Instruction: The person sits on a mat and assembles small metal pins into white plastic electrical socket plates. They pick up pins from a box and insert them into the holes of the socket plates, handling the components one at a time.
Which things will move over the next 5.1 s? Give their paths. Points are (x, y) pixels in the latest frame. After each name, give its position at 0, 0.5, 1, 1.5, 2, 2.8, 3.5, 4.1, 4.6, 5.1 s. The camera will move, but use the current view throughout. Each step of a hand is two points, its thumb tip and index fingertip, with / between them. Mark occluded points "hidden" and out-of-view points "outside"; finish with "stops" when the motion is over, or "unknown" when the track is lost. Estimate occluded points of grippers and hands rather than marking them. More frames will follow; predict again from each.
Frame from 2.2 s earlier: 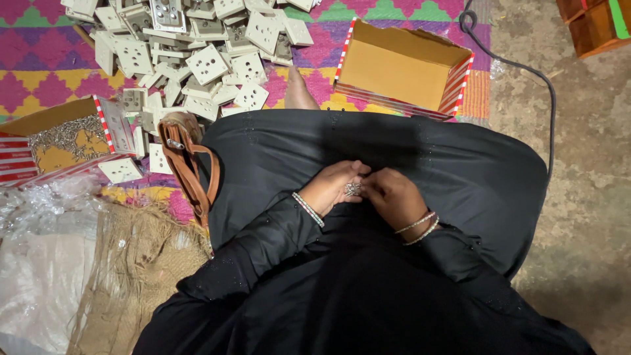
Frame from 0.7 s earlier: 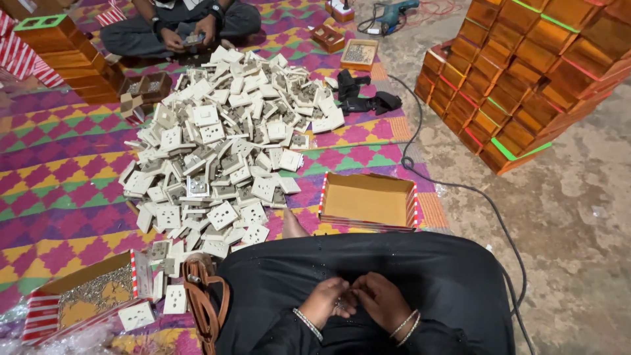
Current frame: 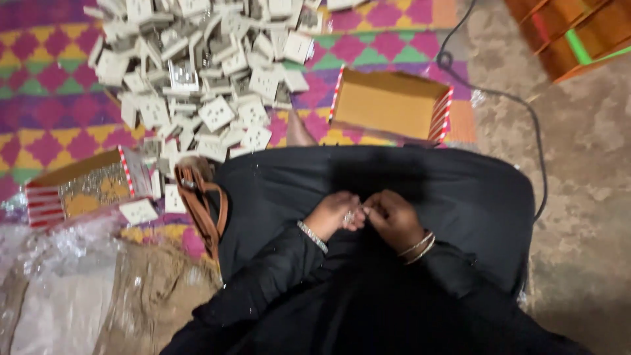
left hand: (357, 201)/(359, 207) (357, 203)/(361, 215) (357, 205)/(362, 217) (356, 207)/(361, 217) (361, 212)/(360, 222) (360, 209)/(359, 221) (352, 200)/(363, 200) (360, 212)/(365, 213) (358, 216)/(361, 219) (357, 216)/(360, 217)
right hand: (367, 209)/(369, 206) (367, 216)/(370, 212) (371, 214)/(373, 211) (371, 214)/(373, 212) (368, 218)/(371, 213) (368, 219)/(371, 216) (362, 226)/(363, 215) (368, 215)/(369, 212) (366, 218)/(367, 214) (362, 222)/(365, 214)

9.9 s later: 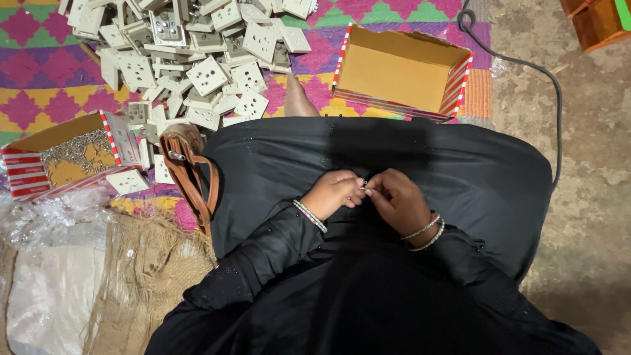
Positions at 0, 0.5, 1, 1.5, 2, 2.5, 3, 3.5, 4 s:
handful of small metal screws: hidden hidden (343, 196) (344, 195) (344, 194) (346, 190) (348, 186) (350, 185) (347, 178)
left hand: (360, 184)/(361, 190) (359, 178)/(361, 188) (355, 174)/(362, 184) (357, 177)/(364, 187) (355, 173)/(365, 185) (361, 181)/(363, 184) (347, 160)/(362, 167) (357, 169)/(363, 169) (357, 163)/(359, 165)
right hand: (369, 191)/(371, 187) (369, 190)/(372, 187) (371, 187)/(374, 184) (375, 186)/(378, 184) (375, 184)/(379, 183) (372, 188)/(375, 185) (383, 175)/(382, 170) (368, 176)/(370, 173) (368, 174)/(364, 167)

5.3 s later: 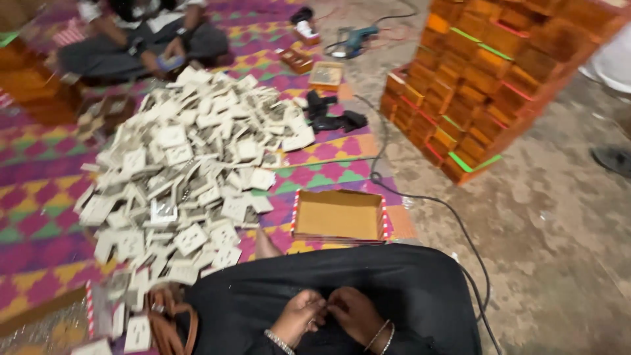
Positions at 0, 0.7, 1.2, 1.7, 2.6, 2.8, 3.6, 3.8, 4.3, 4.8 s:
left hand: (319, 302)/(321, 308) (323, 294)/(324, 306) (323, 289)/(325, 302) (315, 282)/(321, 291) (310, 283)/(323, 291) (317, 293)/(321, 295) stops
right hand: (330, 309)/(332, 306) (330, 304)/(331, 300) (329, 300)/(331, 296) (341, 289)/(336, 283) (320, 307)/(317, 301) (326, 293)/(325, 292) (322, 301)/(321, 294) stops

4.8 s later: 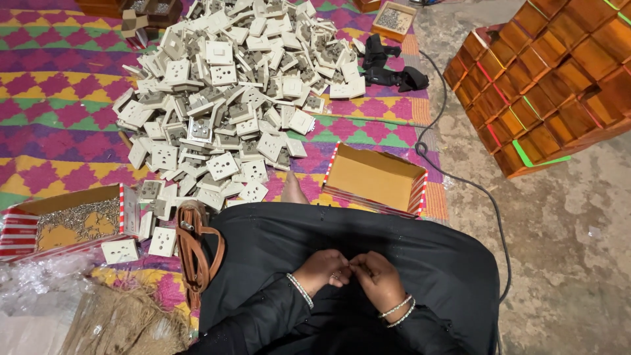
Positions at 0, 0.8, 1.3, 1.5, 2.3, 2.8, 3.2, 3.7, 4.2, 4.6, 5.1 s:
handful of small metal screws: hidden (333, 276) (332, 281) hidden hidden hidden hidden hidden hidden hidden (330, 289)
small metal socket pin: hidden hidden hidden hidden hidden hidden (347, 278) (347, 281) (345, 287) stops
left hand: (344, 261)/(346, 265) (345, 260)/(345, 267) (345, 262)/(345, 269) (345, 263)/(345, 269) (345, 266)/(344, 273) (340, 269)/(345, 281) (339, 275)/(343, 286) (338, 278)/(343, 289) (338, 286)/(341, 292) (336, 279)/(335, 294) (324, 260)/(343, 274)
right hand: (355, 267)/(354, 263) (353, 267)/(354, 263) (352, 269)/(355, 266) (353, 270)/(354, 266) (352, 274)/(354, 272) (356, 277)/(356, 274) (354, 280)/(358, 281) (353, 283)/(357, 283) (350, 288)/(354, 287) (352, 289)/(355, 288) (342, 298)/(343, 292)

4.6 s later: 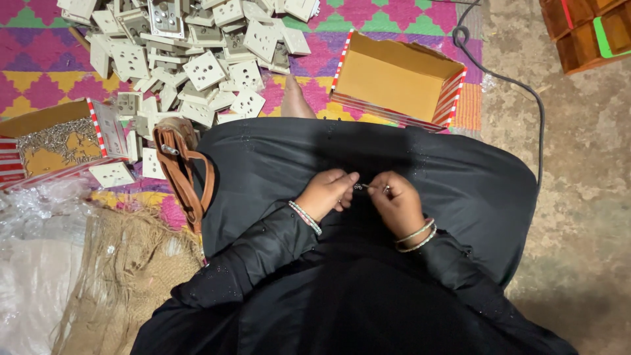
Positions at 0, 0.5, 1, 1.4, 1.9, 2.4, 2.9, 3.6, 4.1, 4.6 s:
left hand: (355, 175)/(352, 189) (341, 158)/(362, 172) (356, 177)/(366, 184) (362, 190)/(364, 191) (358, 187)/(363, 189) (357, 189)/(360, 191) stops
right hand: (372, 188)/(376, 187) (360, 197)/(361, 192) (365, 190)/(364, 186) (369, 189)/(365, 186) (366, 194)/(368, 186) (365, 195)/(369, 190) (367, 197)/(369, 192) (365, 197)/(367, 190) (367, 198)/(367, 194) (366, 199)/(368, 195)

